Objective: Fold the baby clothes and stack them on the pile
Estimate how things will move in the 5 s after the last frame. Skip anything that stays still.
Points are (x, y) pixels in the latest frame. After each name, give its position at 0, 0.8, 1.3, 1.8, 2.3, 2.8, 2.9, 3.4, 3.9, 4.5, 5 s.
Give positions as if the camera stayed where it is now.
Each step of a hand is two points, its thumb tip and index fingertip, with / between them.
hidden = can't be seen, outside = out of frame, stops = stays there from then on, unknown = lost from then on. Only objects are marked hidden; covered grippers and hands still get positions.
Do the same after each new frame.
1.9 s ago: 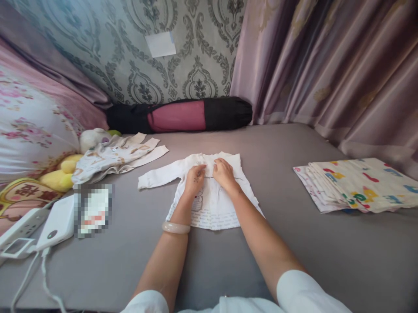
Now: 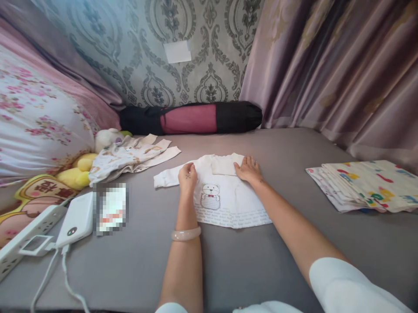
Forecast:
left hand: (193, 166)/(195, 163) (186, 166)/(189, 166) (181, 166)/(183, 165) (171, 167)/(172, 165) (164, 172)/(161, 171) (162, 175)/(156, 177) (163, 177)/(157, 178) (165, 178)/(159, 179) (159, 165)/(155, 165) (182, 150)/(181, 149) (209, 153)/(208, 154)
right hand: (236, 163)/(245, 157) (210, 172)/(214, 162) (201, 166)/(206, 157) (203, 164)/(205, 158) (205, 166)/(207, 158) (204, 165)/(205, 157) (201, 167)/(203, 158) (200, 168)/(202, 160) (200, 169)/(200, 160) (202, 164)/(203, 157) (234, 158)/(226, 159)

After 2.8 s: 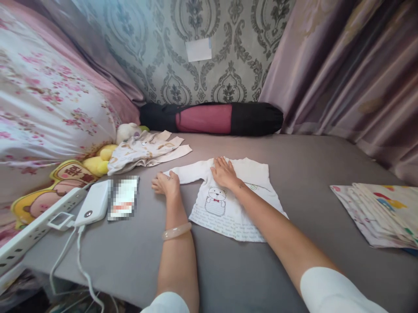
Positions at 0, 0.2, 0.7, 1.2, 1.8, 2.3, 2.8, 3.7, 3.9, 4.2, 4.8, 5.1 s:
left hand: (171, 172)/(165, 173) (171, 174)/(166, 174) (173, 176)/(168, 176) (169, 162)/(166, 162) (192, 150)/(191, 149) (219, 156)/(218, 156) (241, 163)/(239, 161) (220, 174)/(219, 166) (222, 173)/(220, 165) (231, 175)/(233, 165) (231, 175)/(230, 168) (231, 175)/(227, 167)
right hand: (213, 167)/(215, 159) (209, 169)/(213, 160) (209, 170)/(212, 161) (208, 171)/(210, 162) (211, 167)/(213, 159) (245, 163)/(236, 164) (250, 160)/(239, 164) (252, 172)/(255, 163) (256, 172)/(258, 162) (239, 174)/(235, 165) (237, 176)/(236, 167) (239, 175)/(241, 166)

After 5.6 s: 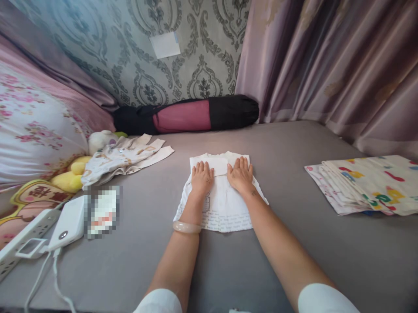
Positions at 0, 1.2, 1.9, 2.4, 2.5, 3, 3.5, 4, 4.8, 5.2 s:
white baby shirt with bear print: (220, 190) (220, 190) (220, 190) (221, 189) (222, 190) (221, 190) (220, 190) (221, 192) (221, 190) (221, 180)
left hand: (212, 169)/(207, 162) (202, 169)/(203, 161) (213, 171)/(214, 164) (216, 173)/(217, 165) (211, 174)/(212, 165) (192, 184)/(190, 182) (187, 182)/(186, 183) (188, 204)/(183, 199) (186, 199)/(185, 194) (181, 183)/(185, 177)
right hand: (229, 165)/(236, 158) (207, 165)/(208, 157) (218, 164)/(219, 156) (226, 164)/(226, 157) (234, 164)/(232, 156) (253, 181)/(251, 177) (260, 181)/(253, 180) (262, 201)/(259, 192) (269, 198)/(262, 194) (263, 196)/(256, 177)

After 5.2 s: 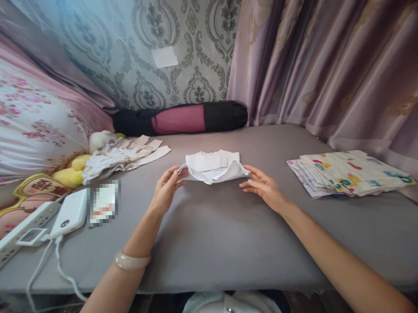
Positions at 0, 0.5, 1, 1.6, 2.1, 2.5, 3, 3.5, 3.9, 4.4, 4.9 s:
left hand: (178, 171)/(182, 167) (182, 160)/(184, 158) (190, 154)/(188, 154) (191, 158)/(183, 153) (207, 161)/(210, 160) (210, 161)/(210, 159) (214, 162)/(210, 158) (211, 162)/(212, 156) (211, 161)/(211, 156) (212, 162)/(210, 157) (208, 161)/(204, 156)
right hand: (248, 180)/(243, 167) (241, 169)/(239, 158) (236, 160)/(235, 151) (236, 158)/(242, 149) (221, 155)/(219, 155) (221, 154)/(220, 155) (225, 154)/(221, 151) (213, 162)/(211, 155) (214, 162)/(213, 155) (216, 162)/(217, 155) (219, 161)/(222, 154)

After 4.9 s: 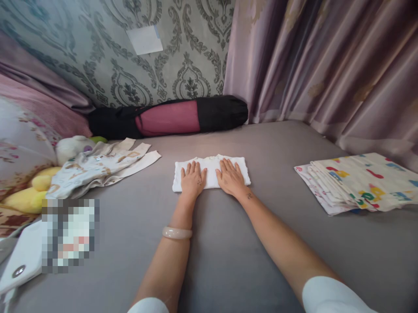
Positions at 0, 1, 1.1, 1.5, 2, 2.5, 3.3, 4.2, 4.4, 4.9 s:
left hand: (205, 170)/(199, 163) (192, 170)/(184, 165) (188, 170)/(181, 164) (186, 171)/(178, 166) (193, 171)/(186, 164) (199, 170)/(192, 163) (210, 172)/(206, 164) (172, 164)/(177, 164) (160, 168)/(164, 167) (154, 173)/(155, 172)
right hand: (218, 170)/(221, 161) (228, 167)/(235, 158) (231, 165)/(238, 158) (233, 165)/(240, 159) (228, 167)/(234, 158) (222, 168)/(228, 158) (215, 170)/(218, 161) (203, 171)/(206, 162) (196, 171)/(200, 161) (189, 172)/(194, 161)

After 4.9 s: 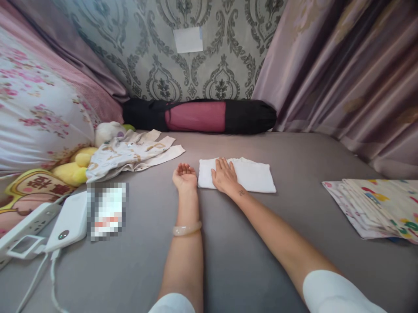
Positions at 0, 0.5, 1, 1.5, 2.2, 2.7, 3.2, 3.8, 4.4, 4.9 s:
left hand: (180, 167)/(182, 166) (178, 166)/(181, 166) (177, 167)/(178, 164) (175, 165)/(176, 163) (216, 170)/(216, 164) (224, 172)/(219, 163) (227, 172)/(220, 164) unknown
right hand: (214, 170)/(218, 160) (207, 170)/(211, 161) (201, 170)/(205, 161) (198, 172)/(199, 162) (219, 168)/(220, 160) (232, 169)/(232, 161) (239, 170)/(239, 162) (245, 172)/(250, 163) (251, 173)/(256, 164) (257, 168)/(254, 167)

